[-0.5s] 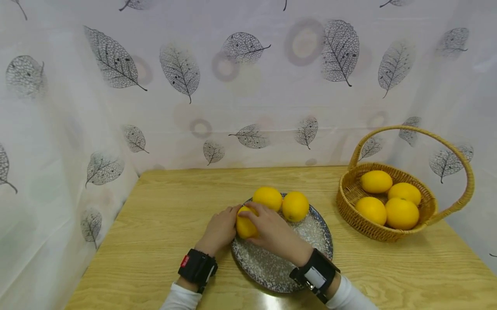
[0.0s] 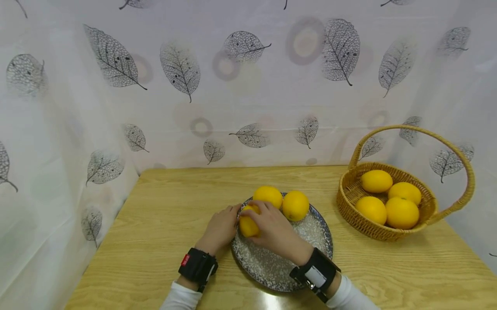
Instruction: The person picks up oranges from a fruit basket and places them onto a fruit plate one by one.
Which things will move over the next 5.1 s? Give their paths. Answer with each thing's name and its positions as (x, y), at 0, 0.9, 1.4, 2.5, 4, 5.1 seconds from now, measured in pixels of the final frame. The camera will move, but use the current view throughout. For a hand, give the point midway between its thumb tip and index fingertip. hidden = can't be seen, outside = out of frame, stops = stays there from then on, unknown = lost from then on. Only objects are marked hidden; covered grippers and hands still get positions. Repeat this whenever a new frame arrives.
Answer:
orange: (377, 181) (377, 181) (377, 181) (377, 181) (370, 180) (367, 183)
right hand: (245, 227) (245, 227) (245, 228) (300, 187) (363, 177) (358, 182)

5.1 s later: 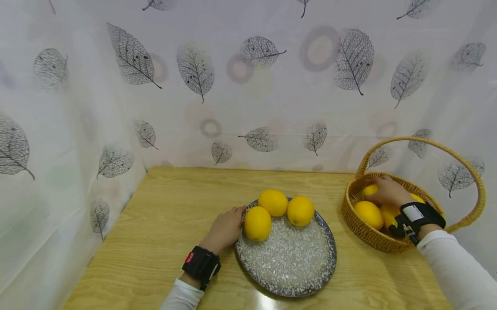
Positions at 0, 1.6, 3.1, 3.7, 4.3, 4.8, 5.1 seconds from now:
orange: (374, 192) (369, 187) (360, 190) (352, 193) (346, 195) (343, 196) (341, 197)
right hand: (365, 190) (362, 184) (353, 188) (346, 190) (340, 192) (337, 193) (334, 195)

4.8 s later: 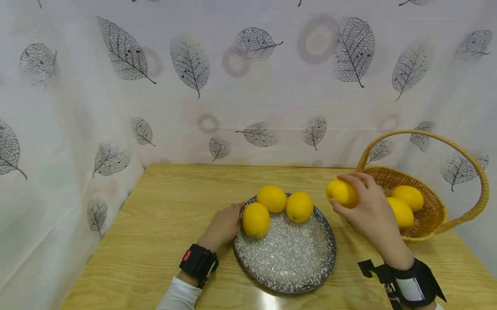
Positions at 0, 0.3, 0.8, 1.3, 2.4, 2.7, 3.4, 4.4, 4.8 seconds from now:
orange: (342, 193) (339, 194) (333, 197) (321, 202) (292, 219) (286, 226) (281, 236) (283, 235) (285, 235)
right hand: (336, 190) (333, 191) (326, 195) (314, 200) (283, 220) (276, 229) (273, 240) stops

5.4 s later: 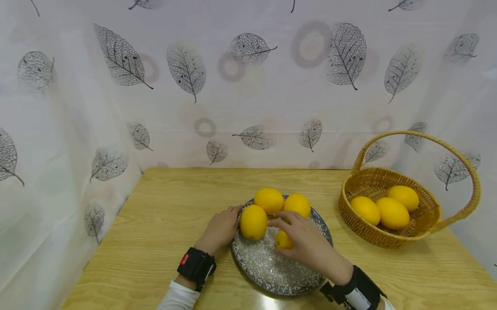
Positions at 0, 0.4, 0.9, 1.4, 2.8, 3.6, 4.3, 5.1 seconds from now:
right hand: (270, 239) (273, 240) (276, 238) (273, 234) (274, 230) (295, 213) (337, 183) (379, 174)

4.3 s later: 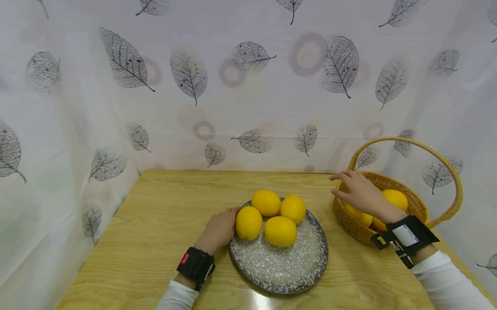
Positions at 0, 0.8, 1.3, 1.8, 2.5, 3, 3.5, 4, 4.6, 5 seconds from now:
orange: (393, 201) (393, 201) (391, 201) (389, 201) (390, 201) (389, 201) (387, 200) (388, 197) (385, 193) (379, 193)
right hand: (332, 185) (371, 177) unknown

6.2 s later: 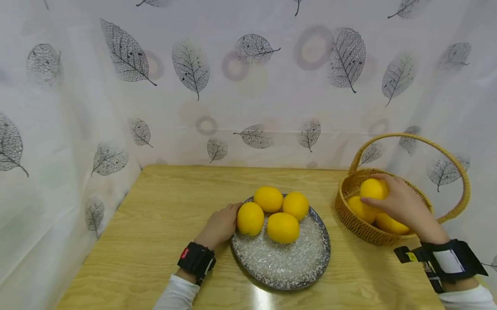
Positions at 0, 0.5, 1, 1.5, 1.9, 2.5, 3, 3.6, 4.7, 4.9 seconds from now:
orange: (374, 193) (365, 194) (359, 196) (353, 200) (348, 202) (341, 204) (328, 210) (319, 218) (314, 229) (313, 229)
right hand: (367, 187) (358, 188) (352, 190) (346, 194) (340, 196) (332, 199) (319, 206) (309, 215) (304, 227) (304, 228)

